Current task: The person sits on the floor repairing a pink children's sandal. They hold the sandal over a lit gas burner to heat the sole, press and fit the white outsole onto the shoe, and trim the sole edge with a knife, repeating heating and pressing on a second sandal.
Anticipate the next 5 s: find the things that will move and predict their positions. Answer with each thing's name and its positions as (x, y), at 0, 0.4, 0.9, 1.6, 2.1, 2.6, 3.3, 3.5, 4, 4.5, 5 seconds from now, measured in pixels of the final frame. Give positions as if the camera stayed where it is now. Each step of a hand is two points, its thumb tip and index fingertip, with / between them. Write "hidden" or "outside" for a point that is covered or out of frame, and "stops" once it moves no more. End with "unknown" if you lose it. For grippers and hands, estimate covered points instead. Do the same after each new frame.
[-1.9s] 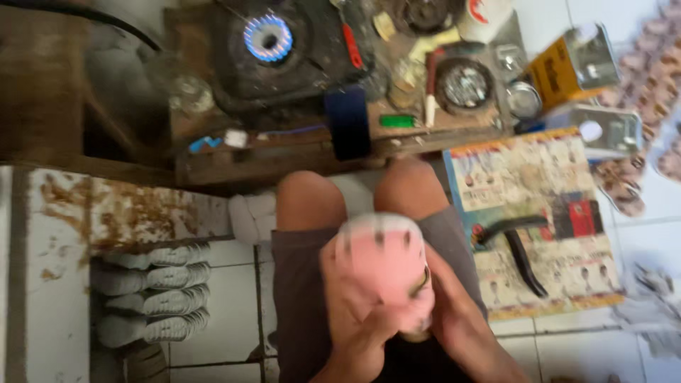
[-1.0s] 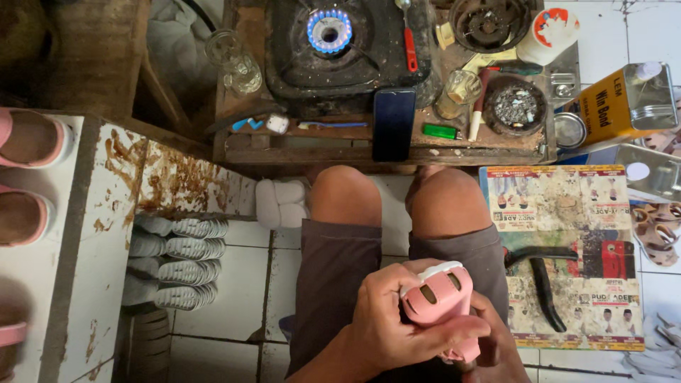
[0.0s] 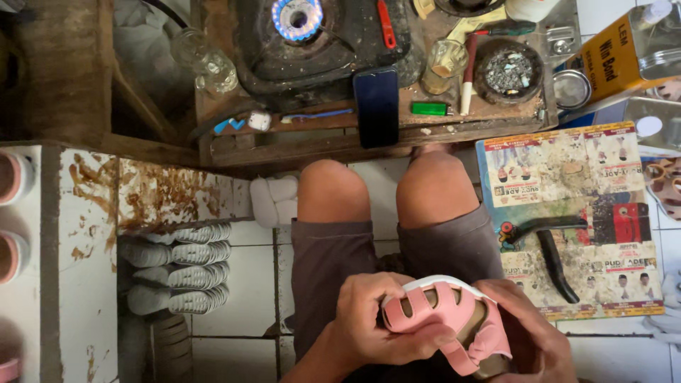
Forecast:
pink children's sandal with white sole: (445, 321) (453, 313) (466, 307) (559, 180) (551, 177) (564, 152) (522, 220) (548, 242) (555, 241) (355, 300) (171, 377)
left hand: (445, 338)/(418, 306) (453, 312)/(402, 279) (465, 309)/(417, 277) (443, 257)/(443, 227) (450, 247)/(451, 222) (513, 140)/(524, 139) (565, 230)/(548, 170) (557, 263)/(539, 206) (556, 264)/(532, 214) (393, 308)/(395, 267) outside/(117, 355)
right hand: (485, 376)/(488, 290) (500, 374)/(488, 286) (514, 366)/(492, 274) (572, 188)/(573, 193) (557, 181)/(543, 185) (550, 202)/(521, 174) (513, 240)/(509, 196) (577, 240)/(598, 154) (535, 250)/(542, 195) (374, 291)/(329, 248) outside

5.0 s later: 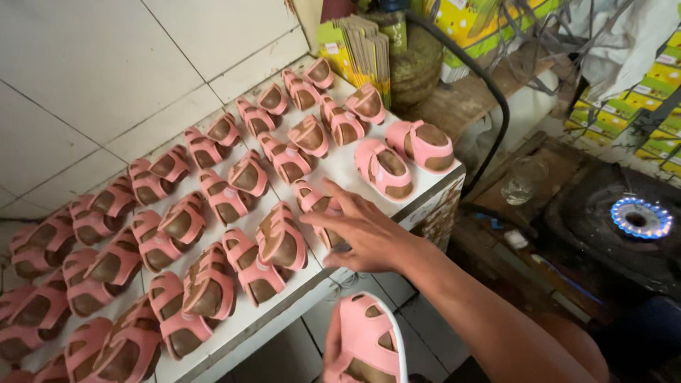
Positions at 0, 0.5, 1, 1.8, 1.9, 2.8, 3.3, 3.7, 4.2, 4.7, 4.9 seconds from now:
pink children's sandal with white sole: (367, 343) (340, 207) (347, 206) (369, 216) stops
pink children's sandal on a last: (319, 211) (601, 379) outside outside outside outside outside outside outside outside outside
white outsole: hidden hidden hidden (471, 292) (473, 293) (484, 260) outside (633, 186) (675, 201) (668, 188) (677, 219)
left hand: (352, 354)/(350, 293) (328, 201)/(310, 188) (332, 198)/(313, 176) (472, 282)/(454, 275) (473, 281)/(454, 274) (490, 272)/(490, 256) outside (647, 188)/(625, 171) outside/(662, 161) (653, 218)/(645, 178) (669, 241)/(666, 203)
right hand: (337, 255)/(306, 215) (627, 338)/(583, 306) outside/(674, 335) outside outside outside outside outside outside outside outside

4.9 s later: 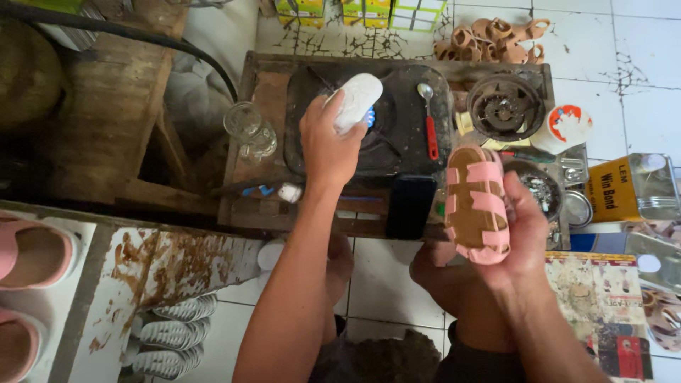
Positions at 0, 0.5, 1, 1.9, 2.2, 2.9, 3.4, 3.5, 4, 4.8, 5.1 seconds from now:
pink children's sandal on a last: (477, 205) (354, 97) (371, 115) (310, 63) (355, 103) (479, 322) (437, 375) (436, 380) (435, 377) outside outside
white outsole: (355, 102) (358, 238) (376, 254) (373, 231) (367, 229) (377, 293) (394, 352) (394, 357) (401, 363) outside outside
left hand: (363, 125)/(341, 92) (365, 247)/(359, 207) (345, 221)/(381, 210) (332, 197)/(376, 189) (325, 198)/(365, 187) (327, 262)/(369, 233) (381, 352)/(399, 299) (381, 356)/(398, 304) (386, 350)/(405, 306) outside outside
right hand: (513, 176)/(476, 165) (349, 87)/(365, 84) (356, 121)/(369, 100) (294, 66)/(317, 56) (334, 95)/(359, 92) (524, 310)/(460, 268) outside/(468, 342) outside/(467, 345) outside/(460, 340) outside outside

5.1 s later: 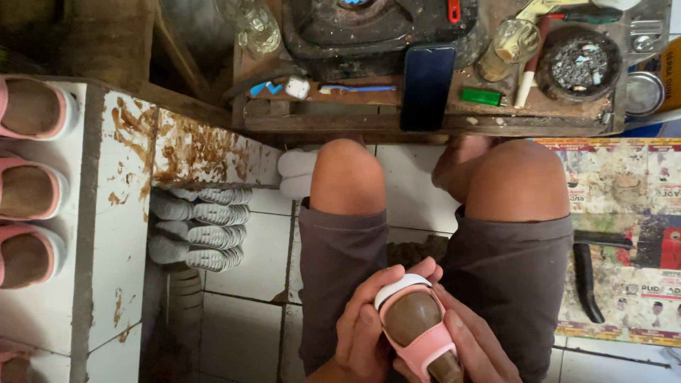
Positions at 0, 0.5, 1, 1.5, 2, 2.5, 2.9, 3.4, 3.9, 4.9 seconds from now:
pink children's sandal on a last: (419, 332) (425, 330) (434, 326) (436, 326) (442, 338) (478, 370) outside outside outside (463, 180)
white outsole: (400, 285) (402, 286) (409, 285) (408, 286) (412, 302) (465, 326) (464, 357) (446, 340) (445, 346) (465, 201)
left hand: (363, 311)/(397, 270) (367, 312)/(400, 276) (381, 300)/(414, 272) (379, 306)/(414, 275) (375, 331)/(402, 287) outside/(444, 322) (436, 377)/(474, 350) (411, 347)/(437, 342) (406, 354)/(436, 354) (466, 218)/(477, 150)
right hand: (409, 353)/(453, 312) (416, 340)/(445, 295) (407, 338)/(470, 292) (406, 345)/(450, 306) (429, 338)/(452, 306) outside/(480, 367) outside/(500, 373) outside/(485, 350) outside/(484, 349) (480, 217)/(513, 182)

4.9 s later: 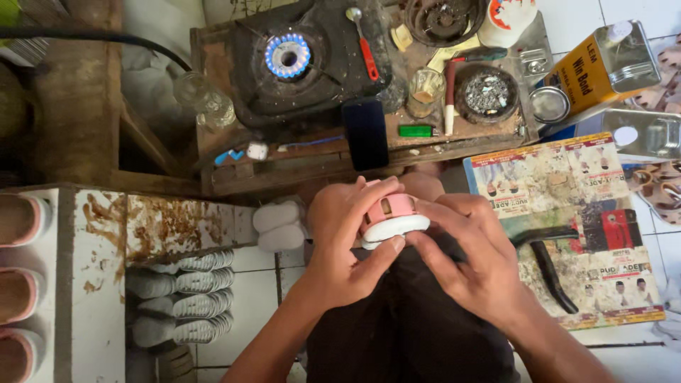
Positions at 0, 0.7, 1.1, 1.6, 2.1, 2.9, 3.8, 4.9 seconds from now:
pink children's sandal on a last: (389, 211) (399, 266) (386, 346) (403, 371) (408, 378) (460, 347) (400, 305) (401, 297)
white outsole: (395, 228) (399, 286) (402, 317) (410, 334) (419, 349) (421, 334) (421, 291) (427, 285)
black T-shaped metal tool: (543, 255) (543, 255) (543, 255) (543, 255) (543, 255) (543, 255) (538, 255) (525, 305)
left hand: (400, 241)/(391, 186) (446, 353)/(440, 296) (363, 340)/(384, 286) outside/(407, 325) outside/(414, 340) (402, 294)/(418, 279) (377, 287)/(393, 251) (390, 284)/(408, 250)
right hand: (414, 238)/(425, 205) (464, 294)/(414, 273) (442, 356)/(433, 301) (433, 362)/(421, 319) (443, 367)/(434, 335) (496, 380)/(464, 284) (525, 261)/(528, 242) (481, 328)/(456, 310)

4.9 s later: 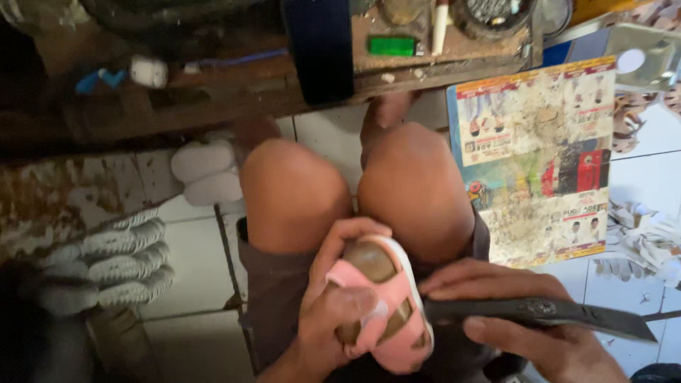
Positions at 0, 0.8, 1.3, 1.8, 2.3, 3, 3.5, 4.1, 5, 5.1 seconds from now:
pink children's sandal on a last: (378, 305) (384, 303) (389, 301) (390, 361) (399, 323) (387, 309) (385, 306) (384, 308) (386, 303) (387, 301)
white outsole: (412, 287) (418, 285) (417, 265) (422, 345) (409, 299) (416, 297) (416, 296) (417, 292) (420, 287) (420, 287)
black T-shaped metal tool: (537, 314) (544, 346) (564, 366) (552, 312) (520, 248) (520, 262) (517, 343) (525, 368) (530, 331) (532, 327)
left hand: (364, 294)/(384, 231) (347, 272)/(365, 220) (318, 267)/(351, 231) (392, 370)/(397, 315) (425, 365)/(400, 304) (395, 325)/(399, 281) (381, 298)/(388, 259) (371, 276)/(390, 262) (376, 285)/(394, 255) (375, 284)/(390, 250)
right hand: (472, 328)/(439, 300) (490, 353)/(451, 318) (523, 355)/(477, 298) (523, 319)/(459, 310) (489, 304)/(442, 293) (477, 304)/(440, 277) (459, 354)/(435, 325) (469, 368)/(447, 333) (469, 336)/(446, 300) (464, 333)/(440, 298)

